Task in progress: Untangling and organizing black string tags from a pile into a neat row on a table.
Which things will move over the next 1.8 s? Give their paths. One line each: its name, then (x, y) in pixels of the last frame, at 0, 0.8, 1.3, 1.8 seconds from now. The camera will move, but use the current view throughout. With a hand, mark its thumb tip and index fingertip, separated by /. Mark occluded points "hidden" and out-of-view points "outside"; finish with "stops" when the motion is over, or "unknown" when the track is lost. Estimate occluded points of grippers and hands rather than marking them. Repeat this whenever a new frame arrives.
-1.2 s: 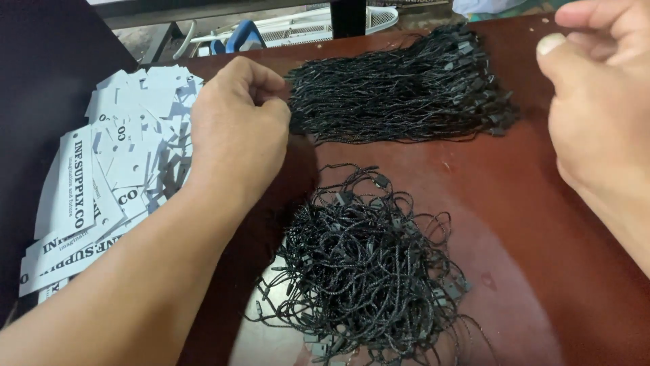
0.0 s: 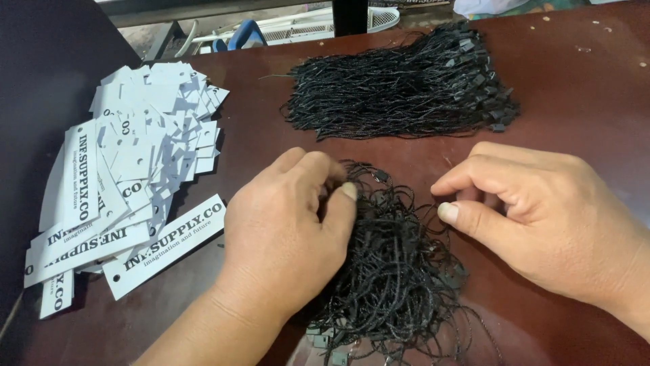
black string tag: (374, 175) (385, 184) (383, 182) (422, 138)
left hand: (347, 190)/(341, 188) (374, 188)/(371, 176) (369, 179)/(373, 183) (390, 178)/(385, 212)
right hand: (447, 207)/(439, 198) (405, 210)/(393, 179) (396, 180)/(404, 177) (484, 83)/(498, 75)

